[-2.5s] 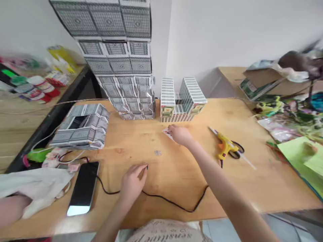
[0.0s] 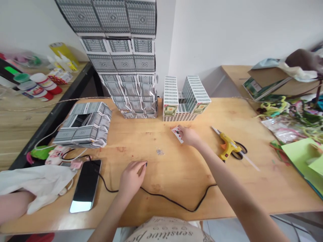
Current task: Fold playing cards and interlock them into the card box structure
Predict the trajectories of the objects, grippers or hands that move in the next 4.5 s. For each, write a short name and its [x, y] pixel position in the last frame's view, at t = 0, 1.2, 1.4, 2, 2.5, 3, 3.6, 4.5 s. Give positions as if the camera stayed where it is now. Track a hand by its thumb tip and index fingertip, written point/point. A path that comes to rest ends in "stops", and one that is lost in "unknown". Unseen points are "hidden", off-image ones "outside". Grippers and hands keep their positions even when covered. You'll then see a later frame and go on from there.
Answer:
red-pip playing card: [178, 134] [167, 156] [164, 153] [160, 156] [158, 156] [158, 156] [159, 156] [169, 153]
square woven card box: [106, 7] [106, 7] [106, 7] [106, 7] [106, 7] [108, 6] [117, 134] [128, 135]
left hand: [145, 167]/[147, 164] [158, 160]/[159, 141] [159, 160]/[159, 140] [153, 150]/[160, 137] [137, 110]/[147, 97] [125, 20]/outside [128, 155]/[131, 144] [153, 157]/[160, 147]
right hand: [180, 132]/[179, 131] [169, 151]/[169, 153] [164, 151]/[164, 153] [162, 149]/[162, 153] [162, 149]/[161, 154] [163, 150]/[161, 154] [164, 151]/[164, 153] [171, 149]/[170, 152]

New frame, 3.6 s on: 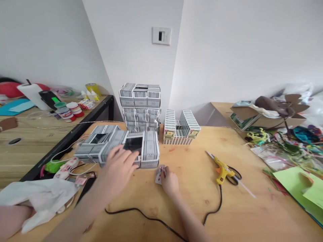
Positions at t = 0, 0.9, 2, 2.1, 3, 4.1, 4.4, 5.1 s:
red-pip playing card: [159, 176] [169, 174] [169, 174] [169, 174] [163, 172] [147, 146] [146, 149] [169, 159]
small folded card piece: hidden hidden hidden [152, 159] [160, 170] [138, 143] [141, 146] [153, 176]
left hand: [138, 164]/[141, 156] [155, 174]/[161, 165] [144, 154]/[142, 155] [149, 163]/[148, 164] [158, 167]/[159, 167] [137, 146]/[136, 147] [139, 147]/[138, 148] [151, 169]/[149, 172]
right hand: [164, 171]/[164, 174] [171, 170]/[170, 173] [171, 171]/[171, 174] [171, 171]/[171, 174] [163, 170]/[162, 171] [147, 146]/[148, 149] [147, 146]/[148, 149] [170, 156]/[170, 158]

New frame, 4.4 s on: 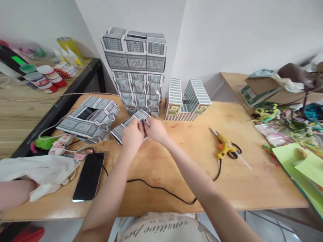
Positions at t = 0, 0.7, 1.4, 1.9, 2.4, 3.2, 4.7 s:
red-pip playing card: [145, 126] [170, 136] [173, 146] [165, 154] [162, 139] [149, 130] [144, 130]
small folded card piece: [140, 122] [155, 153] [150, 141] [153, 138] [157, 134] [139, 124] [138, 124]
left hand: [138, 124]/[136, 125] [153, 147]/[150, 150] [149, 146]/[147, 147] [155, 149]/[156, 149] [156, 134]/[155, 137] [138, 126]/[136, 129] [137, 125]/[134, 127]
right hand: [148, 123]/[148, 126] [172, 134]/[172, 135] [173, 143]/[172, 143] [168, 151]/[166, 154] [160, 136]/[159, 141] [151, 128]/[150, 130] [146, 126]/[146, 130]

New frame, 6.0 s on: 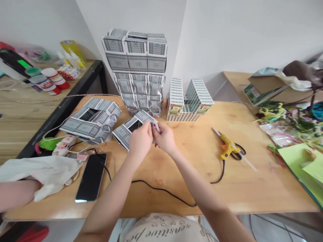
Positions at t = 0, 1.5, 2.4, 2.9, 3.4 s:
red-pip playing card: [156, 129] [178, 154] [168, 149] [164, 145] [147, 130]
small folded card piece: [151, 127] [154, 154] hidden hidden hidden
left hand: [150, 128]/[149, 130] [151, 152]/[152, 155] [158, 148]/[157, 146] [156, 143]/[155, 144] [134, 129]/[136, 131]
right hand: [154, 128]/[154, 134] [179, 154]/[178, 155] [165, 151]/[167, 153] [165, 146]/[166, 146] [148, 130]/[151, 129]

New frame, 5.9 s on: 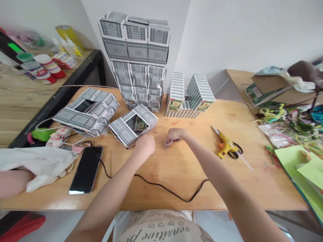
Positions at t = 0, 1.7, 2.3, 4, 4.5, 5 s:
red-pip playing card: [171, 142] hidden [167, 131] [160, 150] [156, 136] [145, 130]
small folded card piece: hidden hidden [153, 160] hidden [150, 128] [148, 140]
left hand: [152, 144]/[150, 143] [137, 122]/[137, 123] [149, 157]/[150, 162] [155, 143]/[153, 141] [145, 131]/[145, 132] [131, 121]/[128, 122]

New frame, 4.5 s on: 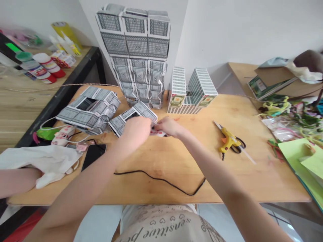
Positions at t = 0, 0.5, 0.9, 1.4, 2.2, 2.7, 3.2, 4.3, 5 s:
red-pip playing card: [158, 132] [147, 127] [157, 147] [166, 142] [141, 113] [140, 125] [140, 125] hidden hidden
small folded card piece: [152, 124] [150, 136] [148, 146] [148, 147] hidden hidden hidden hidden hidden
black smartphone: [92, 159] [92, 159] [92, 159] [92, 159] [92, 159] [92, 159] [92, 159] [93, 165] [95, 160]
left hand: [147, 127]/[147, 129] [133, 117]/[130, 119] [145, 145]/[145, 146] [145, 149]/[144, 152] [123, 131]/[117, 123] [105, 160]/[88, 152] [112, 159]/[102, 150] [103, 165]/[80, 157] [105, 159]/[80, 153]
right hand: [154, 130]/[156, 132] [148, 123]/[150, 128] [156, 146]/[157, 147] [166, 140]/[166, 142] [144, 117]/[143, 107] [161, 131]/[158, 127] [174, 146]/[173, 142] [174, 149]/[171, 145] [175, 149]/[170, 146]

